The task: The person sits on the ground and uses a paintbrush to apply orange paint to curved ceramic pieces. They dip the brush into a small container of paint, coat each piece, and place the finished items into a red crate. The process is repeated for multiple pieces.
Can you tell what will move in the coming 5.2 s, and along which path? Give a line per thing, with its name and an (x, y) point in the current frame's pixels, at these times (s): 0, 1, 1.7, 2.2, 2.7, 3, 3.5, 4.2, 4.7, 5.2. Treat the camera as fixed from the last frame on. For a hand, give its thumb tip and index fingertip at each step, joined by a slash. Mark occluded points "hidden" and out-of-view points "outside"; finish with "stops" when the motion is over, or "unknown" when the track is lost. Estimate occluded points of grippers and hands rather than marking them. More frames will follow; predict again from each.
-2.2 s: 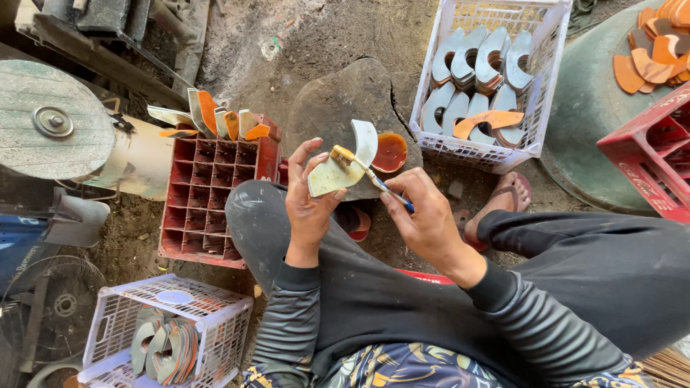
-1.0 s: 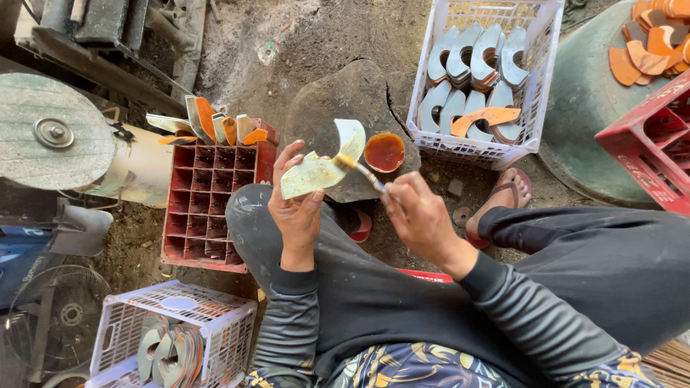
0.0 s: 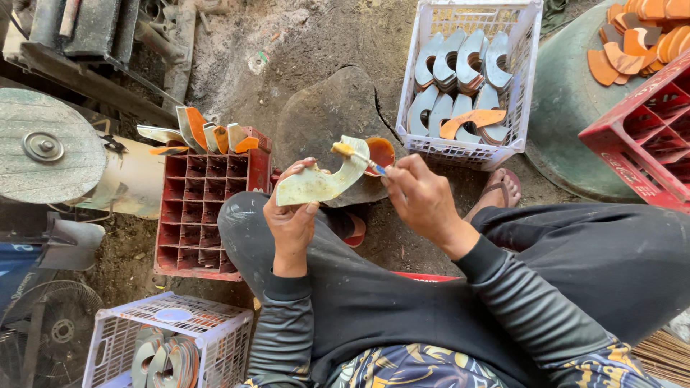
blue and white toothbrush: (371, 164) (365, 182) (392, 153) (381, 169) (393, 155) (398, 153) (392, 168) (397, 158) (401, 151) (411, 136)
pale grey curved piece: (327, 185) (310, 175) (305, 177) (309, 180) (315, 183) (298, 154) (318, 131) (352, 125) (362, 112) (359, 107)
left hand: (317, 202)/(302, 165) (297, 187)/(281, 159) (285, 189)/(275, 161) (289, 192)/(283, 164) (294, 196)/(288, 164) (275, 161)/(275, 151) (323, 120)/(307, 108) (364, 86)/(348, 85) (359, 67)/(355, 72) (355, 72)/(349, 74)
right hand: (387, 173)/(392, 166) (381, 198)/(383, 190) (396, 172)/(401, 166) (391, 179)/(397, 172) (398, 170)/(405, 167) (402, 165)/(411, 159) (401, 173)/(403, 171) (403, 166)/(417, 160) (408, 157)/(418, 159) (416, 147)/(421, 150)

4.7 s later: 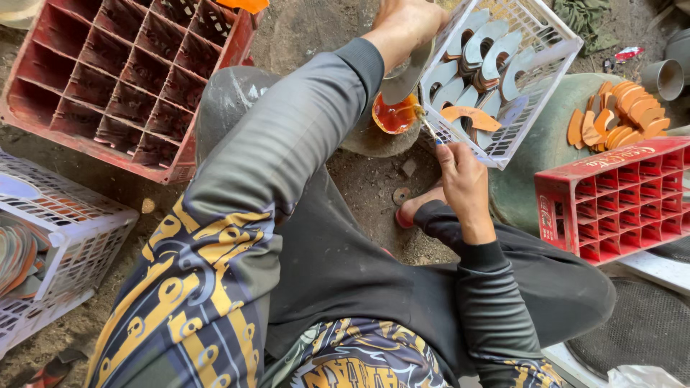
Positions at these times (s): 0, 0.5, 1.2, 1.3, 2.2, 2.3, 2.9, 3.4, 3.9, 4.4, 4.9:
blue and white toothbrush: (434, 136) (455, 128) (477, 115) (481, 110) (439, 135) (439, 140) (440, 138) (438, 136) (440, 133) (440, 111) (437, 111)
pale grey curved piece: (410, 69) (420, 64) (441, 64) (443, 70) (419, 56) (419, 57) (421, 61) (424, 62) (425, 62) (432, 58) (431, 65)
left hand: (445, 21)/(429, 21) (448, 25)/(431, 20) (460, 41)/(445, 37) (460, 47)/(444, 43) (437, 27)/(424, 20) (440, 26)/(425, 13) (443, 20)/(424, 19) (444, 19)/(422, 18) (444, 13)/(426, 10) (450, 13)/(427, 16) (457, 8)/(435, 16)
right hand: (442, 146)/(444, 152) (458, 142)/(452, 145) (440, 140)/(457, 119) (440, 135)/(447, 125) (447, 150)/(451, 146) (447, 153)/(448, 153) (444, 152)/(450, 146) (445, 152)/(450, 143) (447, 149)/(453, 143) (448, 126)/(451, 123) (441, 124)/(442, 125)

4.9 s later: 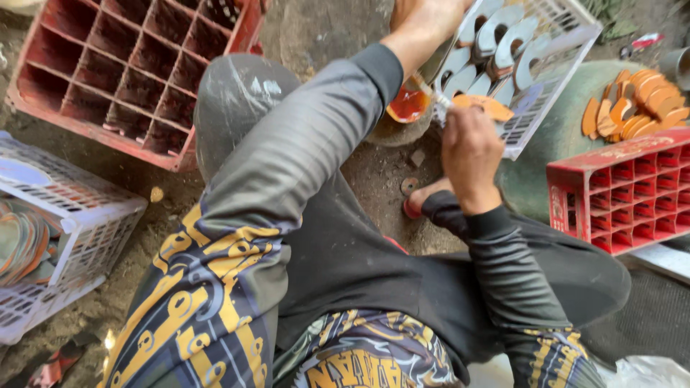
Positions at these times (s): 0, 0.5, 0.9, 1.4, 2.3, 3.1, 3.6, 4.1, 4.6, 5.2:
blue and white toothbrush: (443, 102) (431, 113) (427, 113) (446, 99) (476, 95) (436, 125) (477, 102) (472, 104) (443, 121) (463, 104)
pale grey curved piece: (437, 56) (436, 56) (443, 55) (445, 50) (447, 49) (447, 46) (448, 47) (447, 47) (446, 50) (444, 53)
left hand: outside/(443, 6) (468, 0)/(446, 6) (470, 2)/(447, 5) (468, 0)/(447, 4) (470, 4)/(445, 14) (470, 8)/(447, 18) (468, 10)/(443, 24) (466, 11)/(445, 25) (465, 12)/(439, 24) (462, 20)/(444, 32)
right hand: (447, 116)/(448, 117) (440, 124)/(444, 125) (437, 119)/(439, 120) (444, 119)/(447, 119) (471, 111)/(476, 109) (459, 131)/(461, 135) (480, 120)/(481, 120) (472, 123)/(474, 123) (449, 136)/(452, 136) (466, 120)/(471, 123)

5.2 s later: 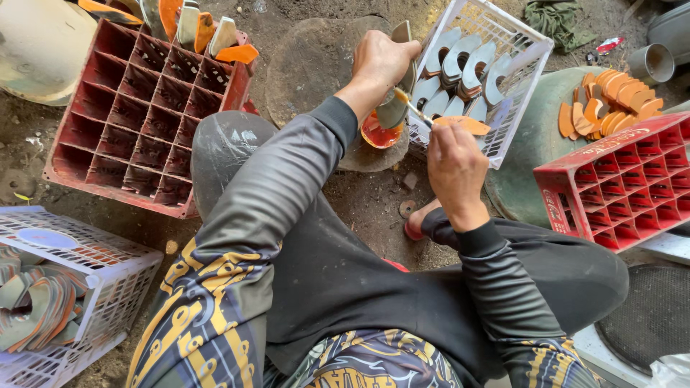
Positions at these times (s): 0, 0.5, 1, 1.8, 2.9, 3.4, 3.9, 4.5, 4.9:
blue and white toothbrush: (426, 120) (427, 120) (410, 138) (425, 154) (412, 147) (410, 149) (410, 152) stops
pale grey curved piece: (406, 79) (408, 79) (408, 79) (319, 8) (52, 21) (59, 32) (57, 28) (58, 18) (58, 15)
left hand: (415, 50)/(403, 61) (418, 50)/(398, 58) (420, 50)/(403, 59) outside (35, 8)/(24, 5) (50, 25)/(18, 4) (46, 19)/(5, 4) (39, 10)/(18, 2) (42, 4)/(27, 2)
right hand: (432, 132)/(436, 134) (433, 133)/(438, 133) (417, 153)/(421, 153) (433, 167)/(438, 163) (421, 162)/(428, 157) (417, 164)/(425, 158) (416, 166)/(424, 160) stops

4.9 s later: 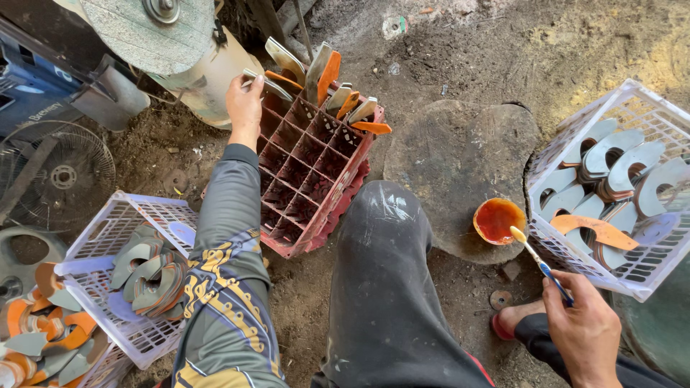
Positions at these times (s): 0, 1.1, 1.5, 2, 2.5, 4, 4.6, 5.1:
blue and white toothbrush: (541, 264) (612, 262) outside outside outside outside (643, 268) (594, 246)
pale grey curved piece: (267, 84) (283, 74) (289, 70) stops
orange and grey curved piece: (594, 227) (594, 227) (594, 227) (625, 233) (629, 207) (604, 245) (577, 223) (527, 181)
left hand: (260, 77)/(251, 73) (267, 62)/(224, 44) (587, 120)/(598, 83) (622, 241)/(631, 226) (649, 208)/(637, 203) (640, 228)/(641, 214) (592, 238)/(610, 240) (536, 202)/(539, 200)
right hand: (546, 282)/(556, 273) (618, 281)/(624, 275) outside outside outside outside (627, 282)/(611, 289) (602, 265)/(583, 260)

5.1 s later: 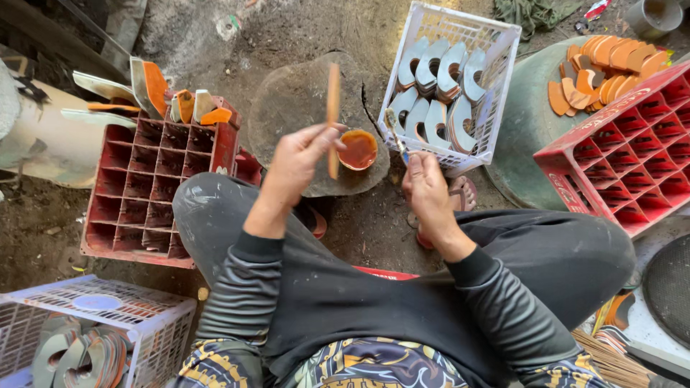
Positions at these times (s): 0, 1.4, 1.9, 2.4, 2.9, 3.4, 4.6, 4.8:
blue and white toothbrush: (402, 149) (394, 151) (396, 151) (391, 154) (390, 147) (394, 144) (389, 154) (375, 160)
orange and grey curved piece: (333, 121) (318, 121) (323, 124) (325, 130) (326, 132) (327, 131) (338, 132) (345, 132)
left hand: (331, 134)/(343, 132) (318, 145)/(307, 129) (322, 150)/(313, 131) (319, 153)/(311, 138) (320, 153)/(311, 137) (320, 155)/(311, 140) (324, 159)/(319, 143) (332, 161)/(327, 145)
right hand: (411, 160)/(403, 163) (405, 162)/(410, 168) (405, 158)/(405, 163) (402, 158)/(403, 163) (403, 158)/(409, 163) (403, 156)/(404, 156) (400, 159)/(403, 167) (385, 169)/(390, 166)

